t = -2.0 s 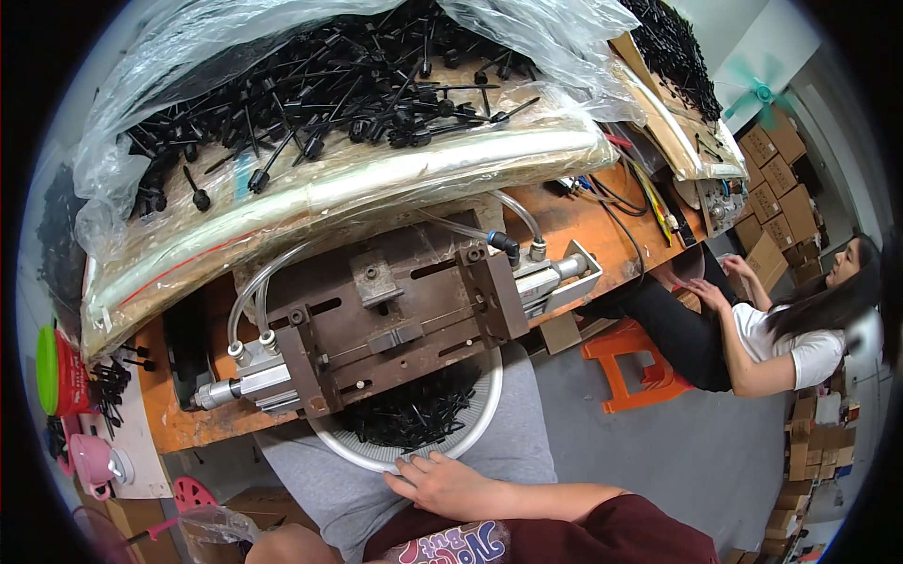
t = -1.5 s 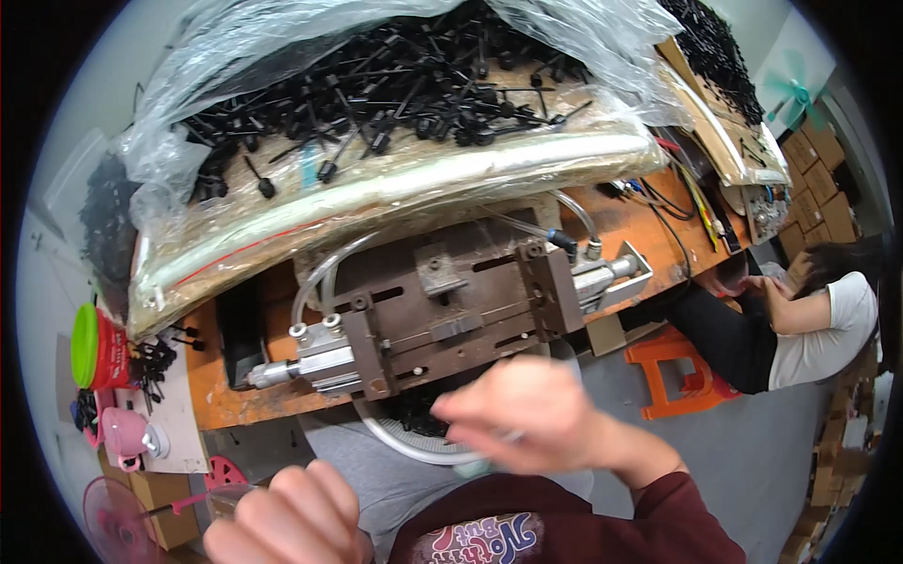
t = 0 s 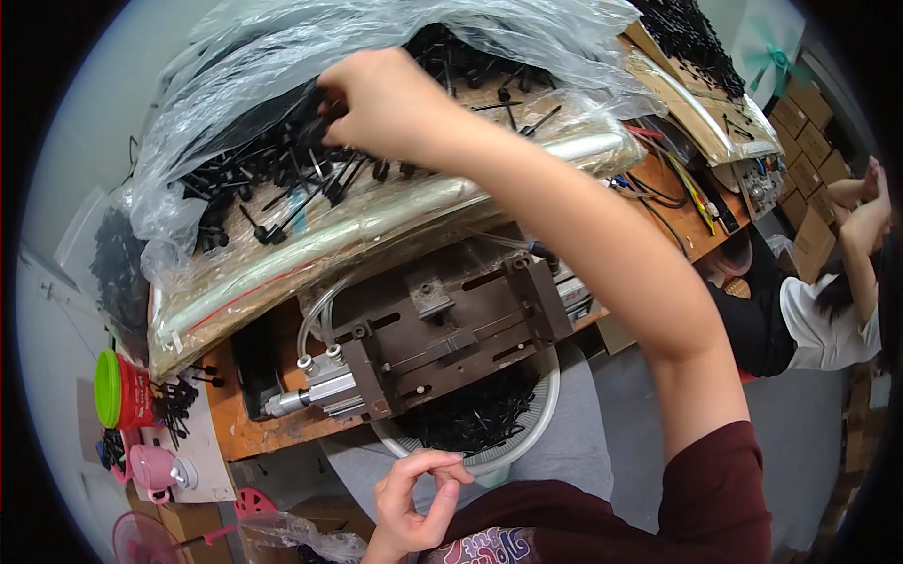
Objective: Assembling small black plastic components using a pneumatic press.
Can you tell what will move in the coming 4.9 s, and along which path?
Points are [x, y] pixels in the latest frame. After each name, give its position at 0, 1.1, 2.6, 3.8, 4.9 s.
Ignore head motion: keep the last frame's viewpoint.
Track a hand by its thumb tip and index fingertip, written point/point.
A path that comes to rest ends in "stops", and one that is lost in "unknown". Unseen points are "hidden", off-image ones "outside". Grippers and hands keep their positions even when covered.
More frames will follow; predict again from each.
bunch of black plastic wands: [330, 107] [515, 348] [543, 377] [594, 390] [539, 410]
left hand: [454, 481]/[446, 456] [468, 444]/[464, 412] [479, 404]/[471, 382] [479, 403]/[470, 383] [500, 466]/[475, 402]
right hand: [331, 131]/[330, 101] [487, 377]/[480, 371] [532, 394]/[524, 378] [553, 398]/[565, 379] [519, 408]/[520, 405]

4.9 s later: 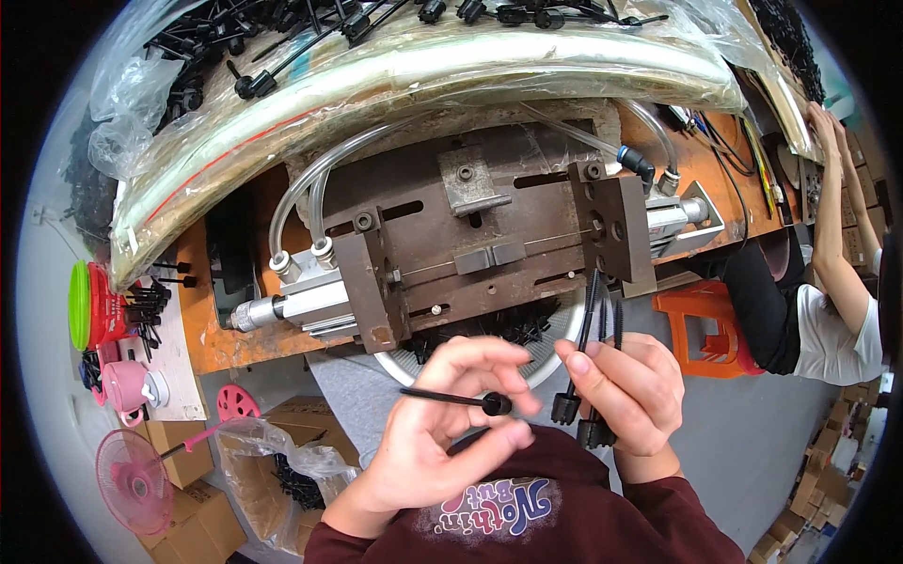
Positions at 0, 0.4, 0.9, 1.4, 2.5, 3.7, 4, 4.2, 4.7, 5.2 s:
bunch of black plastic wands: [590, 369] [611, 363] [628, 379] [593, 400] [666, 348] [485, 240] hidden hidden hidden hidden
black plastic wand: [460, 400] [483, 471] [534, 403] [453, 508] [534, 402] [434, 394] [489, 383] [479, 381] hidden hidden
black plastic wand: hidden [506, 294] [486, 237] hidden hidden hidden hidden hidden hidden hidden
black plastic wand: hidden hidden hidden [498, 300] [488, 238] hidden hidden hidden hidden hidden
left hand: [526, 433]/[512, 346] [515, 390]/[528, 357] [499, 344]/[500, 314] [554, 444]/[549, 390] [500, 342]/[503, 312] [442, 406]/[492, 386] [479, 414]/[514, 415] [485, 396]/[491, 408] [542, 494]/[510, 503] [296, 413]/[310, 371]
right hand: [559, 358]/[572, 361] [577, 360]/[586, 335] [586, 369]/[607, 356] [569, 385]/[564, 363] [567, 410]/[639, 373] [514, 332]/[516, 322] [504, 362]/[491, 345] [504, 360]/[494, 352] [823, 306]/[809, 308] [588, 362]/[586, 340]

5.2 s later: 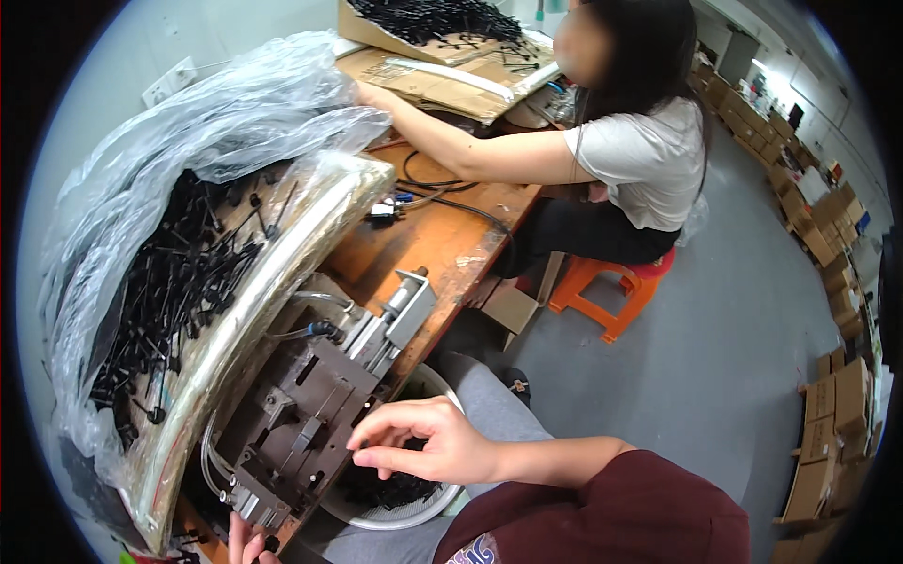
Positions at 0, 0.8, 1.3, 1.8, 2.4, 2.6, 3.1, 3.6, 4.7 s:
right hand: [366, 458]/[356, 448] [404, 469]/[399, 461] [403, 487]/[400, 482] [408, 485]/[404, 480] [399, 502]/[395, 493] [396, 495]/[391, 486] [374, 444]/[370, 455] [372, 425]/[374, 441] [372, 448]/[369, 456]

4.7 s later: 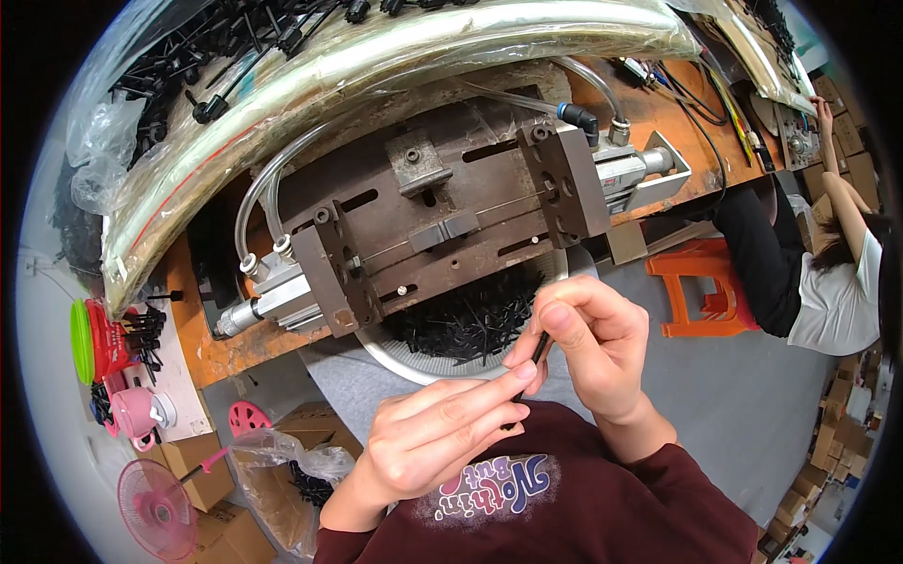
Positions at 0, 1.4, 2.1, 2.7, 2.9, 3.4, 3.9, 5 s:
black plastic wand: [536, 355] [437, 213] hidden hidden hidden hidden hidden hidden
left hand: [509, 427]/[515, 402] [471, 310]/[461, 290] [507, 545]/[450, 500] unknown

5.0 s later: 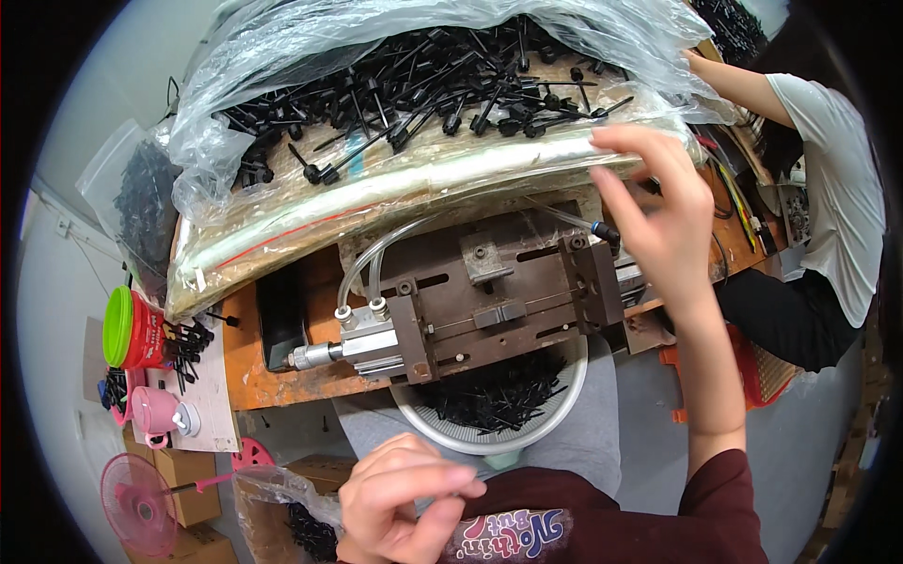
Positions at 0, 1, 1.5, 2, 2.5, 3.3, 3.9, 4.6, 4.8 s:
bunch of black plastic wands: hidden [501, 112] [494, 110] [580, 27] [587, 26] [583, 154] [572, 299] [619, 265] [620, 290]
black plastic wand: hidden hidden hidden hidden hidden hidden [526, 368] [501, 305] [499, 301]
left hand: [474, 502]/[439, 474] [505, 454]/[517, 436] [511, 457]/[526, 444] [513, 455]/[528, 441] [522, 461]/[532, 438] [474, 372]/[439, 288] [527, 404]/[517, 356] [516, 381]/[516, 358] [511, 377]/[515, 354]
right hand: [609, 172]/[606, 146] [527, 120]/[497, 103] [507, 115]/[496, 96] [559, 34]/[564, 32] [586, 18]/[582, 18] [643, 116]/[612, 113] [620, 259]/[596, 252] [671, 240]/[651, 222] [667, 268]/[651, 253]

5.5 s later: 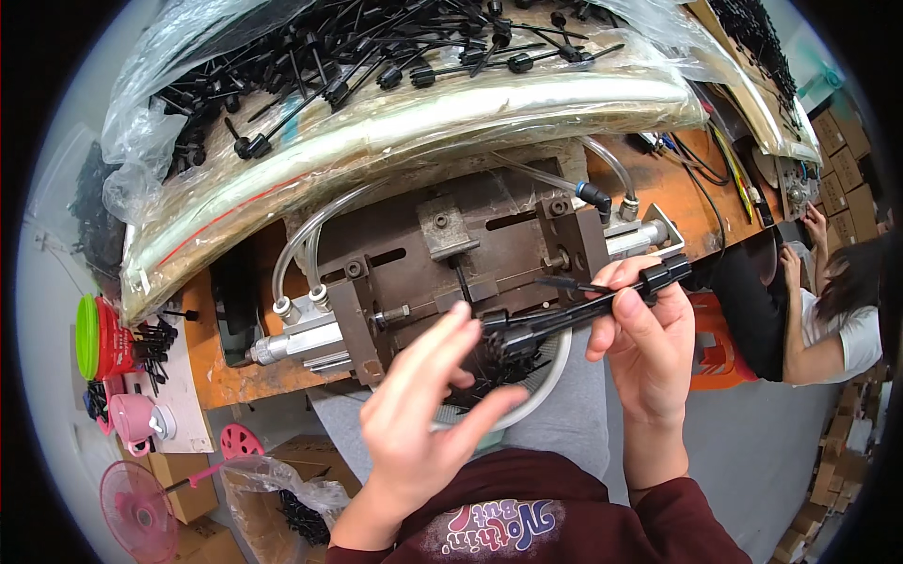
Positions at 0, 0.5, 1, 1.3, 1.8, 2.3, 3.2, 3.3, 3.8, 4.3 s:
bunch of black plastic wands: [581, 310] [549, 358] [510, 378] [487, 366] [482, 363] [476, 372] [408, 411] [411, 409] [410, 406] [402, 382]
black plastic wand: hidden hidden hidden hidden [543, 367] [510, 371] [457, 280] [455, 278] [457, 290] hidden
left hand: [521, 393]/[477, 329] [500, 410]/[507, 359] [477, 375]/[515, 356] [473, 369]/[503, 341] [500, 382]/[512, 344] [473, 378]/[499, 359] [392, 410]/[448, 373] [384, 404]/[450, 371] [391, 402]/[448, 368] [410, 388]/[457, 390]
right hand: [623, 299]/[617, 276] [570, 345]/[563, 324] [525, 401]/[509, 360] [520, 421]/[490, 364] [513, 433]/[511, 386] [523, 435]/[511, 407] [507, 365]/[500, 343] [507, 364]/[496, 342] [507, 384]/[489, 360] [499, 481]/[495, 459]

